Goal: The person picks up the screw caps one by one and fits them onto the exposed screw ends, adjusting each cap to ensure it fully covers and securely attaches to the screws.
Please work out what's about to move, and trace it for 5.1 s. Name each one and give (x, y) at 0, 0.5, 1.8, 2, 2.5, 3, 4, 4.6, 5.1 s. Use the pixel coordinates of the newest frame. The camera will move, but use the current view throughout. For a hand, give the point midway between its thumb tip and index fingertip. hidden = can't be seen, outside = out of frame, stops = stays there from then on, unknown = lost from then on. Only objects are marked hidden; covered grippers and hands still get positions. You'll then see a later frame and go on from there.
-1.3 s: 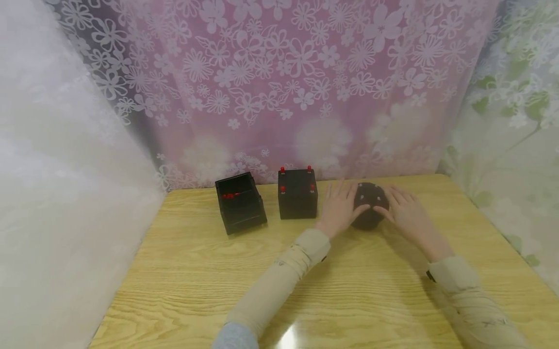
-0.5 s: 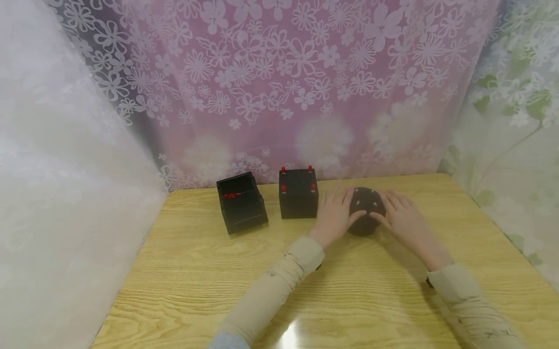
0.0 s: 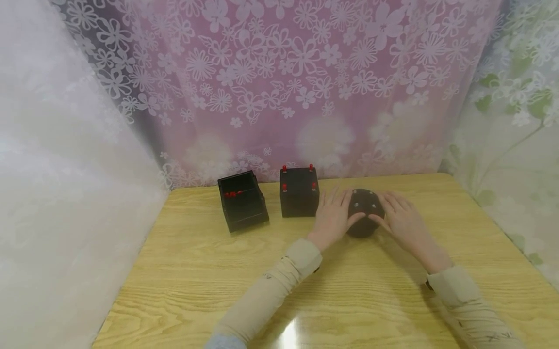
black cylinder with four screws: (363, 212) (361, 215) (350, 224) (347, 224) (339, 225) (333, 227) (322, 228) (314, 229) (309, 230)
right hand: (377, 205) (377, 208) (364, 215) (362, 216) (353, 217) (347, 218) (337, 221) (329, 223) (324, 223)

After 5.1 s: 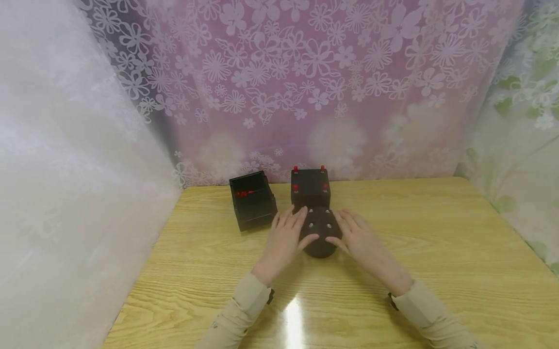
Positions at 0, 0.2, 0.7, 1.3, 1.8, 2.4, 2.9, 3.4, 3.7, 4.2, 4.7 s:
left hand: (318, 221) (316, 221) (313, 220) (313, 220) (307, 216) (273, 181) (265, 176) (261, 191) (261, 195) stops

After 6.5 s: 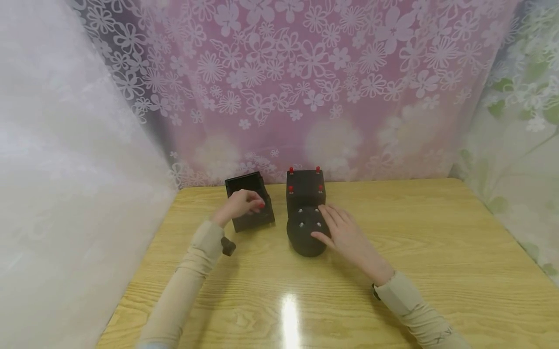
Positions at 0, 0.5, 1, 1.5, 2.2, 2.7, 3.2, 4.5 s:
red screw cap: (261, 207) (271, 208) (284, 208) (294, 207) (300, 208) (301, 209) hidden (300, 209)
left hand: (269, 204) (280, 204) (291, 205) (302, 204) (307, 204) (310, 207) (310, 205) (265, 174)

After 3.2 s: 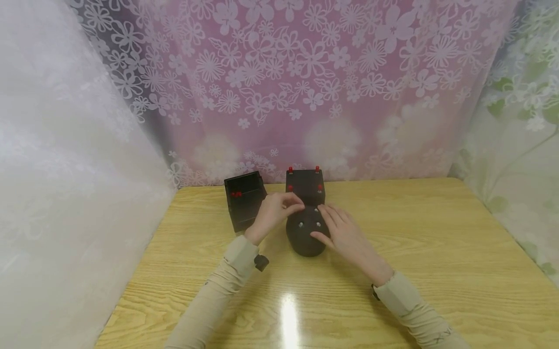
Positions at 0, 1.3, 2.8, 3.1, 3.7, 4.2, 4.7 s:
left hand: (309, 205) (264, 174) (252, 194) (253, 193) (252, 194) (267, 202) (266, 200)

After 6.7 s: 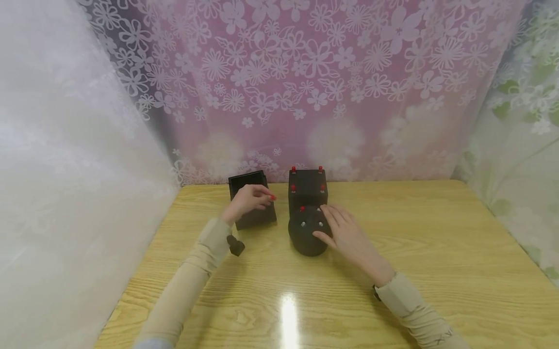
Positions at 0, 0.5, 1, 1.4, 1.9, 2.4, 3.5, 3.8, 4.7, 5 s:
red screw cap: (273, 198) (284, 200) (300, 198) (312, 199) (318, 202) (320, 206) stops
left hand: (279, 197) (290, 199) (306, 197) (317, 198) (323, 202) (326, 207) (310, 191) (298, 185) (259, 176) (257, 181)

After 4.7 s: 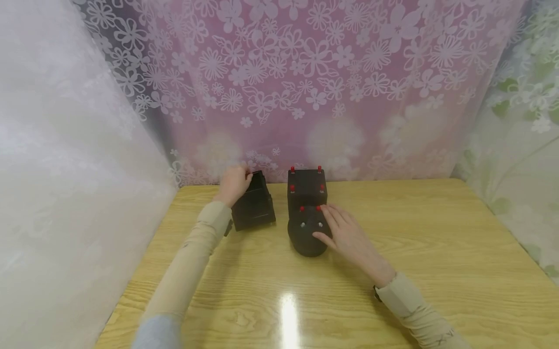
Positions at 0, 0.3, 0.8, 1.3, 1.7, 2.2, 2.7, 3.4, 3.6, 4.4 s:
red screw cap: hidden hidden hidden hidden hidden hidden (254, 198) (260, 194) (262, 194) (277, 202)
left hand: (258, 176) (255, 181) (255, 191) (256, 193) (257, 194) (260, 193) (263, 194) (267, 191) (268, 192) (283, 201)

